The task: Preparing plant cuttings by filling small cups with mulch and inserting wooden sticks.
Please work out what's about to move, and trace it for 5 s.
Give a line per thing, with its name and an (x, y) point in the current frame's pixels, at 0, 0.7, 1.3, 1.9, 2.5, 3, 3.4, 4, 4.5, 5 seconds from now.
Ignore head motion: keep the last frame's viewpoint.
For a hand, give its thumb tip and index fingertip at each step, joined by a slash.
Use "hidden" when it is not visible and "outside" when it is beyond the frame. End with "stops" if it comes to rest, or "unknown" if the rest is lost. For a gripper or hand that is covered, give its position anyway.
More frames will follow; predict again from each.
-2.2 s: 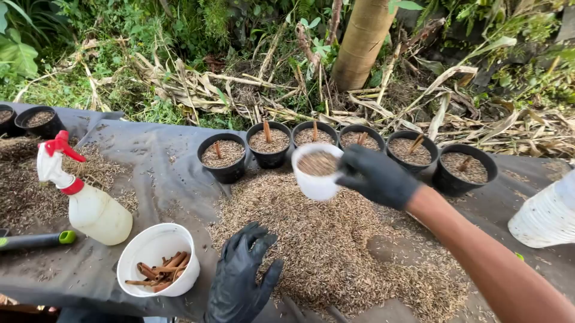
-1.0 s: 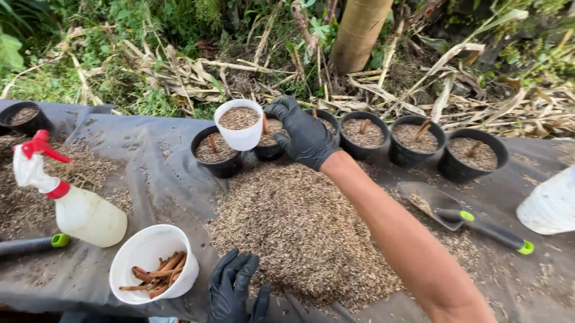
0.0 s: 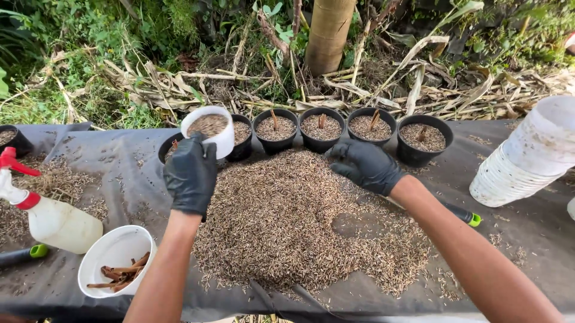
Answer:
small white cup of mulch: (208, 131) (365, 204) (357, 213) (355, 213) (353, 210) (359, 215) (359, 215) (356, 209) stops
brown wooden stick: hidden hidden hidden hidden (92, 262) (307, 180) (367, 182) (368, 186) (370, 197) (366, 200)
left hand: (207, 145)/(198, 140) (350, 224)/(348, 204) (176, 259)/(177, 232) (141, 269)/(137, 266) (94, 287)/(98, 271) (301, 171)/(307, 153) (369, 189)/(383, 181) (355, 227)/(342, 183) (362, 211)/(344, 174) (344, 234)/(351, 182)
right hand: (327, 169)/(329, 159) (387, 224)/(383, 211) (377, 233)/(373, 220) (375, 235)/(369, 220) (373, 231)/(370, 213) (382, 216)/(381, 193) (364, 206)/(364, 188) (359, 195)/(363, 194) (362, 199)/(362, 199) (358, 201)/(357, 200)

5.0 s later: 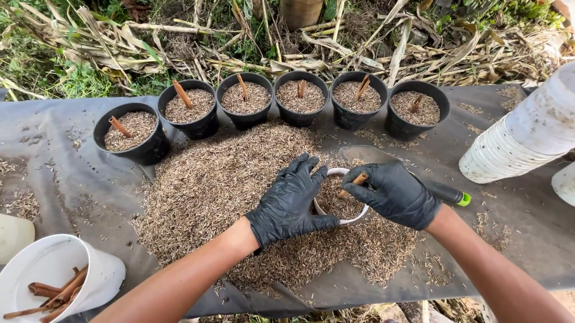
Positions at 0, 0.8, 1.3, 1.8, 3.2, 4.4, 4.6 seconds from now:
brown wooden stick: (354, 185) (346, 185) (346, 185) (347, 188) (344, 184) stops
left hand: (330, 231)/(337, 167) (346, 212)/(334, 160) (339, 222)/(331, 165) (342, 207)/(329, 162) (340, 215)/(334, 162) (342, 227)/(330, 166) (338, 228)/(329, 166)
right hand: (344, 187)/(343, 185) (339, 187)/(344, 188) (338, 189)/(341, 192) (338, 192)/(344, 194) (334, 190)/(338, 191) (336, 193)/(341, 183) (331, 194)/(338, 186)

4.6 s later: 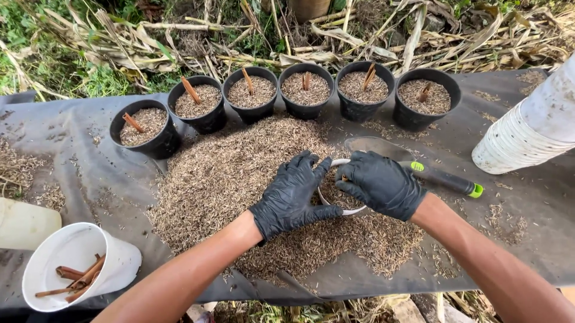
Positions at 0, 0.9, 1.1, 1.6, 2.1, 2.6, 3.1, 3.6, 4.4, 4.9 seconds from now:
left hand: (343, 219)/(334, 158) (344, 214)/(332, 154) (345, 214)/(332, 156) (343, 215)/(329, 162) (347, 231)/(344, 189) (347, 208)/(353, 173) (344, 220)/(342, 171) (335, 210)/(341, 180) (324, 211)/(327, 186) (318, 205)/(326, 187)
right hand: (336, 186)/(343, 178) (337, 183)/(346, 176) (341, 181)/(346, 176) (363, 208)/(370, 193) (350, 222)/(357, 194) (353, 223)/(353, 192) (350, 225)/(347, 181) (359, 220)/(359, 187) (361, 257)/(354, 237) (366, 240)/(353, 238)

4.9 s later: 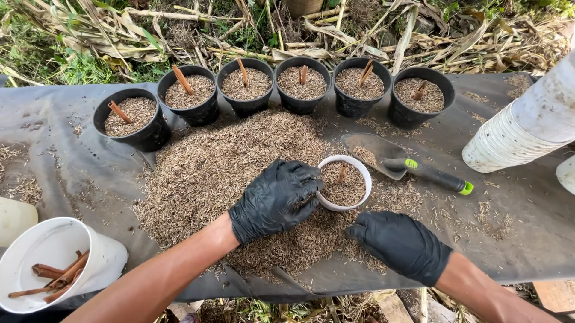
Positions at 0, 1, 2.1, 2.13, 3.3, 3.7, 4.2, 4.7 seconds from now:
left hand: (316, 200)/(324, 182) (338, 219)/(335, 177) (333, 213)/(339, 163) (336, 215)/(341, 163) (332, 217)/(331, 187) (333, 225)/(341, 180) (347, 235)/(351, 185) (340, 223)/(341, 173)
right hand: (361, 236)/(348, 234) (355, 168)/(349, 159) (357, 217)/(356, 186) (356, 217)/(353, 183) (347, 225)/(354, 197) (346, 226)/(348, 190) (341, 227)/(340, 191) (346, 223)/(352, 179)

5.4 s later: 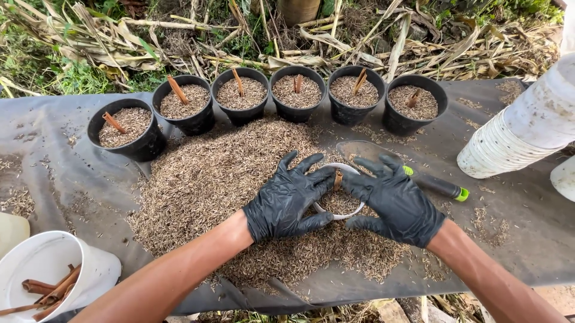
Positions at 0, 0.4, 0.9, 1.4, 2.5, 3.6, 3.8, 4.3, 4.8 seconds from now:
left hand: (338, 220)/(339, 175) (336, 225)/(335, 188) (334, 235)/(329, 212) (336, 222)/(335, 203) outside (285, 156)/(282, 158) (311, 176)/(305, 171) (304, 189)/(302, 182) (315, 196)/(312, 181)
right hand: (344, 232)/(342, 183) (346, 230)/(347, 186) (341, 242)/(345, 213) (338, 236)/(340, 215) (468, 217)/(447, 205) (288, 231)/(285, 225) (290, 235)/(290, 231) (310, 234)/(303, 227) (354, 173)/(344, 157)

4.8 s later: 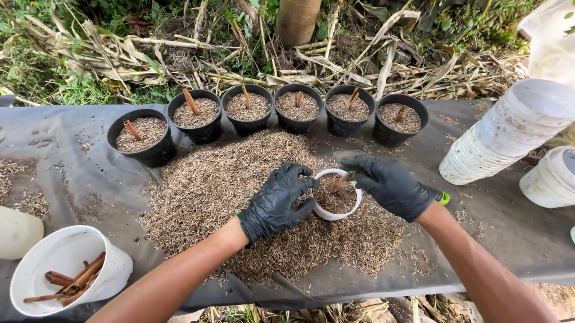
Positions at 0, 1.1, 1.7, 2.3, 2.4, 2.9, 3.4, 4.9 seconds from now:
left hand: (318, 199)/(315, 186) (341, 220)/(343, 178) (333, 224)/(336, 186) (335, 229)/(334, 201) (340, 230)/(336, 196) (337, 225)/(333, 189) (336, 228)/(333, 197) (331, 230)/(324, 214)
right hand: (352, 180)/(343, 165) (339, 228)/(337, 193) (339, 229)/(343, 198) (333, 229)/(338, 207) (338, 228)/(340, 206) (337, 229)/(339, 203) (342, 228)/(347, 206) (341, 224)/(349, 216)

